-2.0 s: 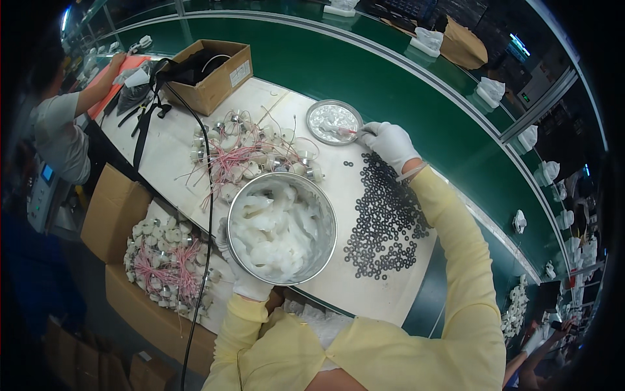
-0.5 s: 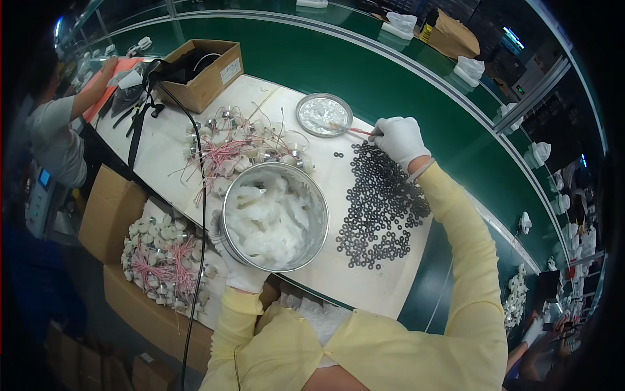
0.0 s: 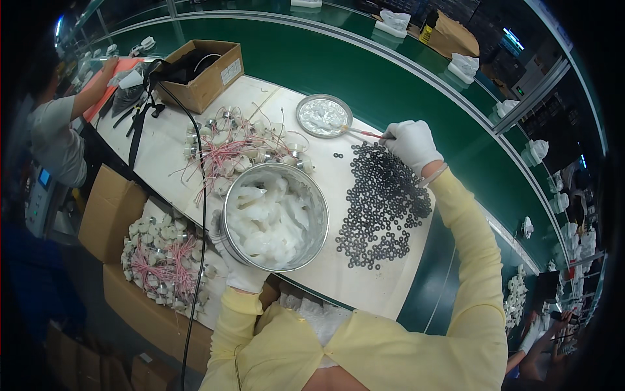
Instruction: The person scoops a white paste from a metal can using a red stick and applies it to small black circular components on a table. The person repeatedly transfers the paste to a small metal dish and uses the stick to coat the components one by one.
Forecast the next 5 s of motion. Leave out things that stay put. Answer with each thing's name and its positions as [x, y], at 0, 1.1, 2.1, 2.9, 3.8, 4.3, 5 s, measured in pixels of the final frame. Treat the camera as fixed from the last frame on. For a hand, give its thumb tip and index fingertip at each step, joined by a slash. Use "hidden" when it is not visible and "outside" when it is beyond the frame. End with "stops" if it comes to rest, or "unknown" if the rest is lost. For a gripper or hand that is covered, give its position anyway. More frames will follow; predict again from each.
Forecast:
metal can of white paste: hidden [277, 218] [262, 219] [276, 215] [282, 220] stops
red stick brush: [365, 133] [356, 135] [350, 136] [378, 171] [294, 214] stops
right hand: [384, 141]/[389, 140] [374, 142]/[377, 142] [363, 141]/[366, 145] [413, 188]/[412, 170] [319, 222]/[324, 218] [321, 226]/[317, 224] [322, 217]/[313, 219]

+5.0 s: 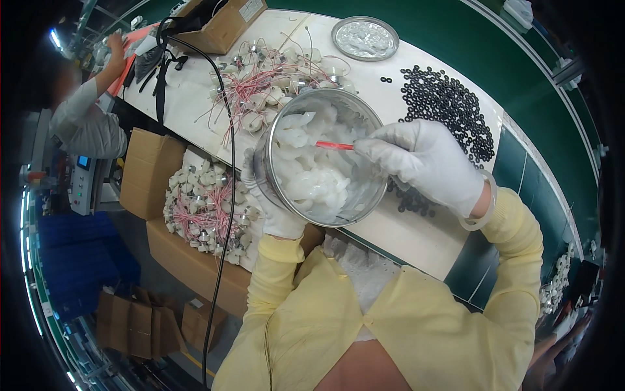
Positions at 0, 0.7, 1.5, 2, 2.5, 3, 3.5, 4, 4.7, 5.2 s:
red stick brush: [333, 146] [368, 132] [387, 51] [397, 33] [347, 114] [320, 121] [320, 133] [326, 137] [355, 129] [380, 47]
left hand: [265, 170]/[286, 149] [261, 164]/[284, 140] [242, 174]/[285, 137] [242, 168]/[280, 135] [249, 177]/[290, 138] [246, 166]/[290, 131] stops
right hand: [365, 150]/[357, 153] [412, 140]/[399, 128] [403, 60]/[402, 54] [413, 34]/[401, 44] [386, 127]/[383, 114] [359, 132]/[353, 118] [354, 140]/[349, 130] [357, 139]/[355, 138] [392, 122]/[385, 129] [393, 49]/[394, 52]

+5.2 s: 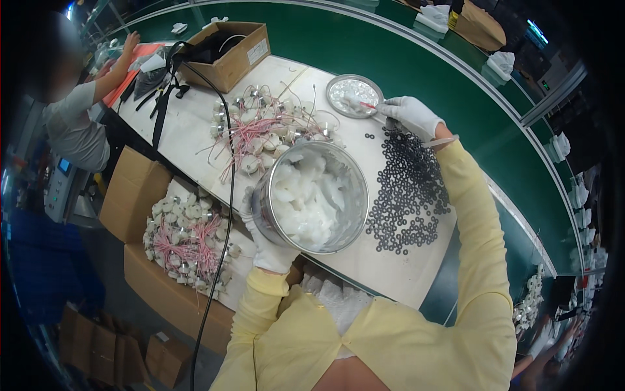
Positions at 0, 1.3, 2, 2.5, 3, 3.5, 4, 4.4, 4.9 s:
metal can of white paste: [313, 197] [312, 200] [297, 210] [293, 213] [288, 205] [289, 207] [304, 204] [348, 192] [302, 22]
red stick brush: [366, 105] [383, 98] [387, 98] [388, 96] [390, 100] [386, 104] stops
left hand: [243, 201]/[280, 177] [242, 206]/[276, 180] [272, 210]/[308, 200] [272, 211]/[306, 203] [271, 209]/[305, 200] [271, 205]/[306, 195] [278, 208]/[313, 193] [256, 205]/[279, 182] [318, 223]/[335, 228]
right hand: [377, 107]/[377, 109] [401, 99]/[400, 98] [403, 98]/[400, 104] [405, 97]/[401, 100] [404, 98]/[402, 101] [391, 108]/[380, 91] [365, 176]/[333, 161] [426, 146]/[385, 135] outside/[326, 3]

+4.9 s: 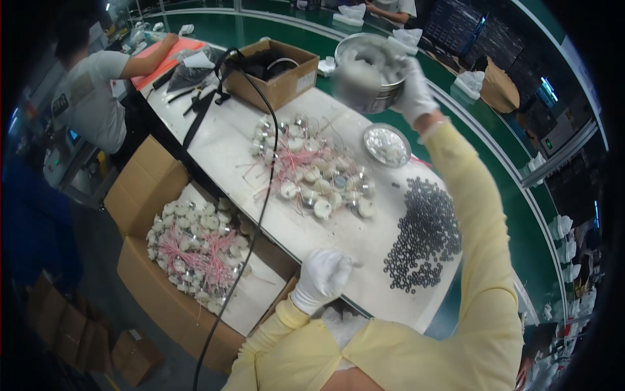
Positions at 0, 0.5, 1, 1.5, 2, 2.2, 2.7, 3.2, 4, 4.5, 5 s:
metal can of white paste: [369, 73] [324, 94] stops
red stick brush: [415, 159] [415, 159] [415, 159] [415, 160] [418, 141] [408, 152] [414, 158] [407, 146] [397, 135] [400, 137] [398, 123]
left hand: [346, 257]/[356, 263] [343, 259]/[354, 268] [338, 256]/[346, 268] [345, 255]/[350, 267] [340, 254]/[346, 266] [339, 258]/[347, 268] [342, 270]/[349, 274] [343, 266]/[352, 273] [342, 274]/[350, 272] [342, 268]/[350, 273] [344, 264]/[350, 272]
right hand: [397, 56]/[381, 55] [375, 66]/[360, 80] [425, 175]/[427, 156] [427, 168]/[426, 162] [429, 150]/[428, 149] [422, 157]/[422, 157] [429, 163]/[429, 162] [423, 152]/[423, 152] [409, 131]/[413, 130] [405, 128]/[409, 128] [404, 102]/[400, 111]

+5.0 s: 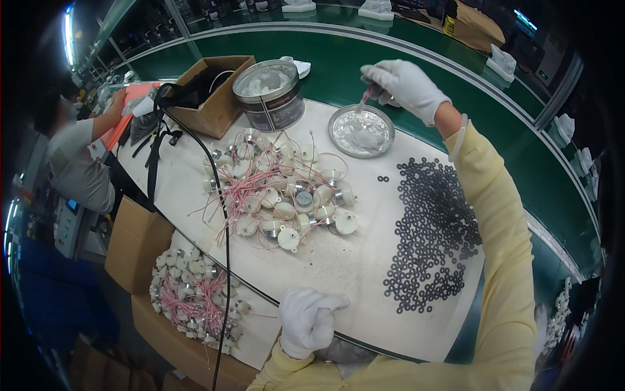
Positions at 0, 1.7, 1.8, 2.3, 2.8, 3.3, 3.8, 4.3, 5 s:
red stick brush: [365, 97] [357, 117] [361, 128] [397, 142] stops
white plastic housing: [298, 71] [298, 71] [298, 71] [298, 71] [472, 123] [564, 218] [564, 218] hidden hidden
white plastic housing: [300, 67] [300, 67] [300, 67] [300, 67] [300, 67] [300, 67] [381, 84] [490, 128] [566, 221]
left hand: [325, 304]/[345, 301] [325, 305]/[339, 302] [324, 305]/[340, 302] [318, 300]/[334, 300] [313, 295]/[329, 297] [295, 293]/[314, 290] [282, 287]/[278, 282] [300, 298]/[299, 292] [327, 302]/[339, 299]
right hand: [363, 69]/[364, 82] [356, 97]/[358, 107] [358, 108]/[360, 115] [438, 143]/[431, 134] [446, 124]/[447, 120] [531, 170]/[538, 163] [352, 97]/[350, 82] [474, 126]/[467, 117] [407, 145]/[404, 117]

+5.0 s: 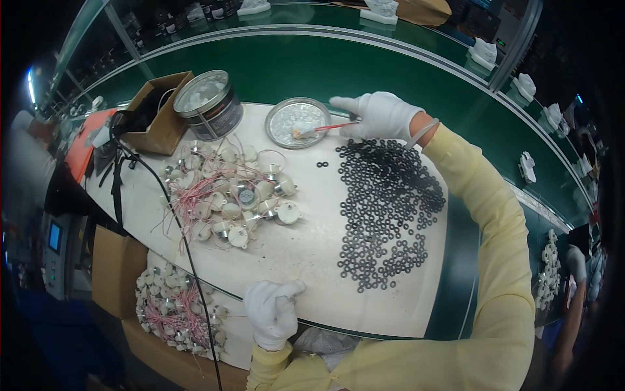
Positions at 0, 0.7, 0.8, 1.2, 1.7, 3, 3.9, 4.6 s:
red stick brush: [329, 127] [320, 100] [329, 106] [330, 117] [332, 116] [315, 117] [313, 113] [306, 107]
left hand: [284, 292]/[299, 289] [288, 296]/[303, 291] [289, 296]/[303, 291] [289, 295]/[303, 291] [291, 295]/[304, 290] [300, 292]/[307, 287] [294, 293]/[306, 290] [291, 294]/[305, 290]
right hand: [345, 128]/[341, 103] [327, 76]/[324, 87] [335, 85]/[332, 93] [337, 93]/[335, 106] [341, 87]/[338, 106] [332, 109]/[331, 112] [322, 87]/[320, 100] [305, 86]/[310, 98]

